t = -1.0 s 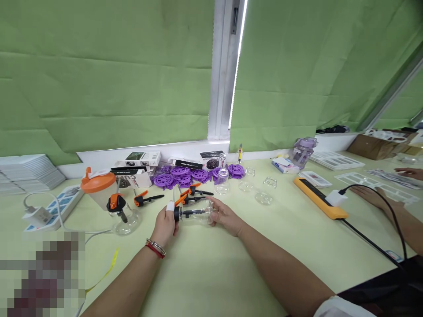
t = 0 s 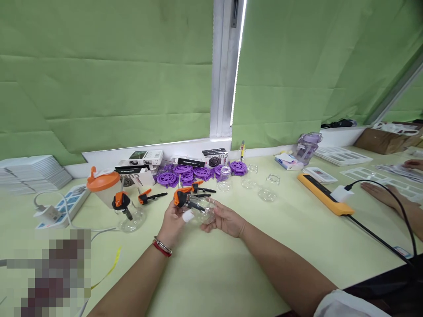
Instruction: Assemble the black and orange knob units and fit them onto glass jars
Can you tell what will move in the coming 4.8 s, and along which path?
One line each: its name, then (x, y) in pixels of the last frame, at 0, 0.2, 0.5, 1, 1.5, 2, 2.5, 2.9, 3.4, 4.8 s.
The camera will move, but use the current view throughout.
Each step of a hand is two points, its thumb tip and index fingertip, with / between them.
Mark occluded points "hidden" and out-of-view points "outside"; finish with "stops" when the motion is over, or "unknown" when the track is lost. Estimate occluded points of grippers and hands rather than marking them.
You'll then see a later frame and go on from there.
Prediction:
glass jar with black and orange top: (194, 206) (187, 205) (167, 196) (174, 188) stops
black and orange knob unit: (148, 197) (148, 197) (148, 197) (148, 197) (150, 192) (156, 191) (150, 172) (184, 200) (195, 216) (190, 217)
clear glass jar: (225, 180) (225, 180) (225, 180) (225, 180) (225, 180) (225, 180) (225, 180) (225, 180) (225, 179) (207, 211)
left hand: (191, 208)/(188, 200) (191, 207)/(185, 197) (173, 197)/(164, 189) (173, 197)/(169, 181) (161, 199)/(157, 194) (156, 200)/(156, 196) (155, 186)/(150, 177) (183, 212)/(186, 200) (181, 225)/(191, 211) (185, 222)/(188, 206)
right hand: (214, 208)/(203, 201) (205, 217)/(199, 202) (202, 223)/(198, 205) (202, 226)/(196, 210) (202, 228)/(195, 215) (202, 229)/(195, 218) (201, 229)/(196, 218) (221, 191)/(234, 181) (220, 188)/(231, 178) (222, 216)/(209, 198)

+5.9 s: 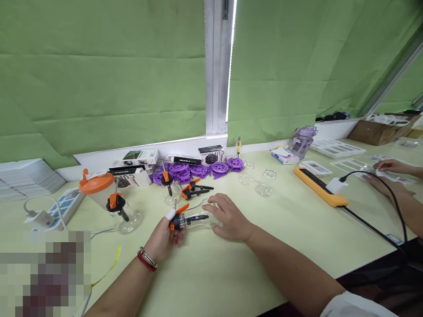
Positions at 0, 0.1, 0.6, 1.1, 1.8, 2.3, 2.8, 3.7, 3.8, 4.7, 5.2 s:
right hand: (217, 221)/(202, 209) (217, 221)/(201, 210) (211, 228)/(210, 196) (210, 209)/(208, 204) (212, 211)/(206, 200) (214, 217)/(206, 200) (214, 208)/(207, 200) (213, 209)/(207, 207) (213, 206)/(209, 212) (213, 216)/(207, 200) (215, 207)/(208, 201)

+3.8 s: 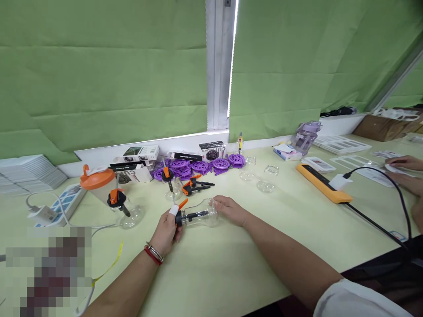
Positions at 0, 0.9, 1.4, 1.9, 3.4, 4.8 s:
right hand: (214, 202)/(209, 208) (214, 212)/(208, 196) (216, 204)/(208, 198) (215, 210)/(208, 199) (213, 203)/(209, 208) (214, 218)/(207, 193)

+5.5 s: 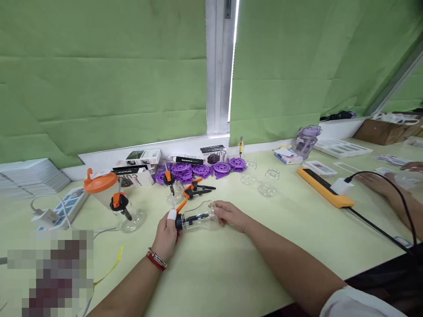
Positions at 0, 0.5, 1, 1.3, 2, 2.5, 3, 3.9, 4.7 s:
black and orange knob unit: (184, 221) (182, 220) (183, 222) (182, 220) (184, 222) (185, 222) (177, 216) (146, 189) (146, 188)
clear glass jar: (202, 217) (200, 216) (202, 219) (200, 215) (202, 217) (203, 218) (196, 220) (152, 202) (151, 202)
left hand: (176, 209)/(181, 220) (175, 210)/(179, 220) (176, 210)/(181, 221) (176, 209)/(179, 221) (179, 212)/(181, 221) (179, 212)/(180, 222) (196, 225)/(186, 209) (159, 203)/(138, 188) (188, 206)/(194, 190)
right hand: (214, 209)/(208, 210) (213, 222)/(207, 198) (214, 208)/(207, 209) (215, 219)/(208, 196) (213, 209)/(206, 202) (214, 205)/(206, 205) (210, 213)/(196, 206) (206, 213)/(199, 208) (261, 187)/(285, 182)

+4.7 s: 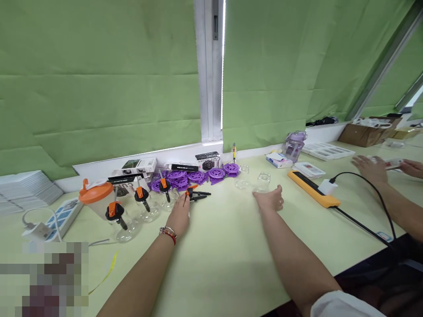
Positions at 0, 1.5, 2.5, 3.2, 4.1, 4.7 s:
black and orange knob unit: (190, 197) (182, 217) (188, 219) stops
clear glass jar: (262, 184) (221, 194) (204, 214) stops
left hand: (184, 213)/(191, 197) (179, 226)/(179, 209) (183, 227)/(186, 210) stops
right hand: (255, 191)/(277, 185) (234, 200)/(225, 185) (216, 219)/(206, 202) (217, 215)/(214, 202) (219, 204)/(210, 201) (219, 206)/(210, 200)

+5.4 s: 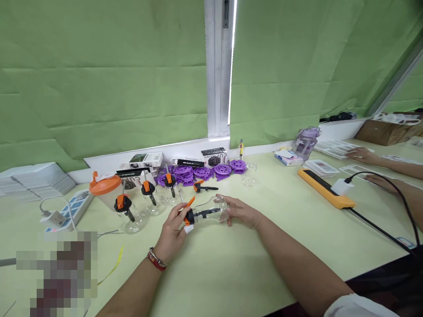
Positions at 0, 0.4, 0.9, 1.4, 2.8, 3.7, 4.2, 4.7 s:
right hand: (225, 208)/(216, 196) (225, 199)/(215, 200) (225, 201)/(217, 201) (224, 209)/(217, 194) (224, 212)/(216, 193) (222, 207)/(214, 199) (223, 209)/(215, 195) (221, 203)/(214, 204)

